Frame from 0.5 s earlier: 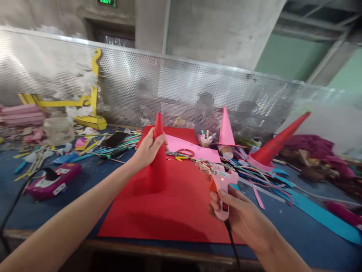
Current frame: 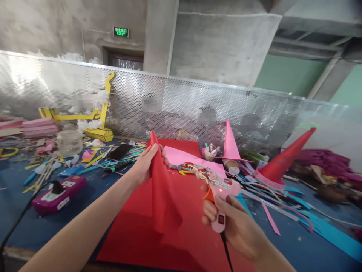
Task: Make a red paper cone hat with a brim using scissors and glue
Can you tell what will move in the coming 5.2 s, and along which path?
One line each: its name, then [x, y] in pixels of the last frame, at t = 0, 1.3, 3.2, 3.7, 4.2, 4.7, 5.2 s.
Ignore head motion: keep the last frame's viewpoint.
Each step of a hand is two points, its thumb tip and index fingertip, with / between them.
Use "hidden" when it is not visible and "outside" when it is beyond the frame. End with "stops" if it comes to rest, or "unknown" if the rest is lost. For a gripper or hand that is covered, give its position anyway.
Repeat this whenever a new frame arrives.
rolled red paper cone: [161, 189] [169, 207] [155, 193] [154, 194] [157, 188] [154, 178] [154, 185]
pink hot glue gun: [219, 190] [210, 151] [218, 181] [219, 179] [199, 143] [207, 146] [207, 157]
left hand: [160, 144]/[162, 149] [195, 167]/[189, 175] [178, 174]/[177, 162] [182, 174]/[179, 164] [177, 163]/[171, 159] [178, 150]/[173, 144] [175, 155]/[169, 148]
right hand: [214, 196]/[203, 192] [191, 157]/[195, 160] [211, 182]/[204, 192] [211, 182]/[203, 193] [202, 138]/[194, 150] [205, 146]/[197, 153] [199, 154]/[192, 161]

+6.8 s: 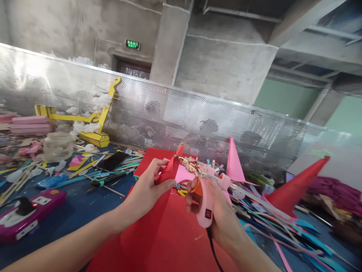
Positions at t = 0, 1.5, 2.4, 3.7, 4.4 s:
left hand: [175, 180]/[169, 168] [172, 179]/[163, 165] [174, 181]/[169, 165] [176, 182]/[169, 168] [176, 183]/[170, 168]
right hand: [206, 177]/[194, 188] [198, 185]/[188, 194] [193, 187]/[190, 198] [196, 181]/[188, 195] [196, 182]/[189, 198]

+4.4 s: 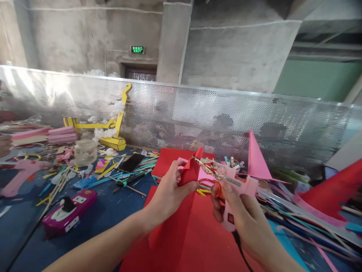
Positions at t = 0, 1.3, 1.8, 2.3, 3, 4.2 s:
pink hot glue gun: [231, 184] [230, 182] [230, 182] [228, 177] [234, 177] [222, 182]
left hand: [199, 183]/[190, 168] [198, 183]/[190, 169] [198, 182]/[189, 167] [197, 177]/[187, 165] [196, 175]/[186, 168] [202, 181]/[190, 168]
right hand: [222, 182]/[214, 199] [220, 182]/[218, 203] [219, 182]/[212, 198] [227, 179]/[216, 190] [234, 171]/[225, 179] [212, 188]/[209, 199]

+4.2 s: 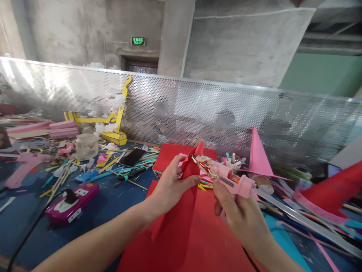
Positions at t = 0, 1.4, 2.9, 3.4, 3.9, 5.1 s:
pink hot glue gun: [225, 178] [221, 184] [235, 172] [235, 172] [232, 176] [221, 183]
right hand: [215, 184]/[210, 194] [208, 195]/[208, 192] [234, 166]/[224, 176] [230, 166]/[222, 180] [222, 182]/[221, 198] [216, 194]/[212, 194]

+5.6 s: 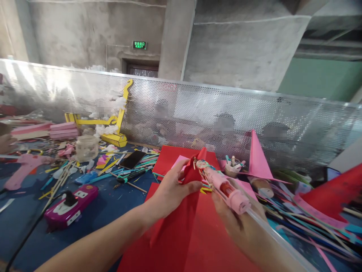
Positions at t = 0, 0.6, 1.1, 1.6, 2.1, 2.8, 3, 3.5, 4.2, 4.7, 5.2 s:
pink hot glue gun: [223, 186] [224, 185] [227, 185] [227, 188] [230, 188] [221, 186] [216, 186] [217, 187] [221, 186] stops
right hand: [217, 194]/[212, 195] [218, 193]/[214, 194] [222, 195]/[217, 199] [222, 197]/[214, 199] [223, 204]/[217, 196] [220, 200]/[210, 198] [219, 203]/[213, 202] [218, 196]/[220, 207] [216, 194]/[218, 205] [219, 199]/[214, 196] [224, 199]/[212, 198]

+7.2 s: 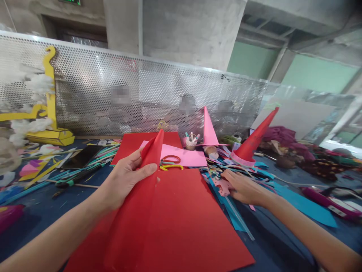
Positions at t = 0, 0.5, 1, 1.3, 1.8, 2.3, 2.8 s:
rolled red paper cone: [137, 204] [133, 204] [130, 211] [130, 211] [132, 214] [132, 215] [129, 214]
pink hot glue gun: [222, 185] [207, 197] [207, 197] [207, 197] [207, 197] [207, 197] hidden
left hand: [159, 163]/[156, 151] [158, 165]/[157, 148] [161, 174]/[168, 153] [161, 172]/[165, 149] [161, 173]/[165, 146] [159, 173]/[161, 161] [161, 173]/[159, 159]
right hand: [230, 186]/[224, 185] [223, 179]/[215, 175] [170, 141]/[164, 141] [166, 143]/[168, 146] [165, 141]/[170, 146] [164, 140]/[165, 142] [156, 142]/[162, 142]

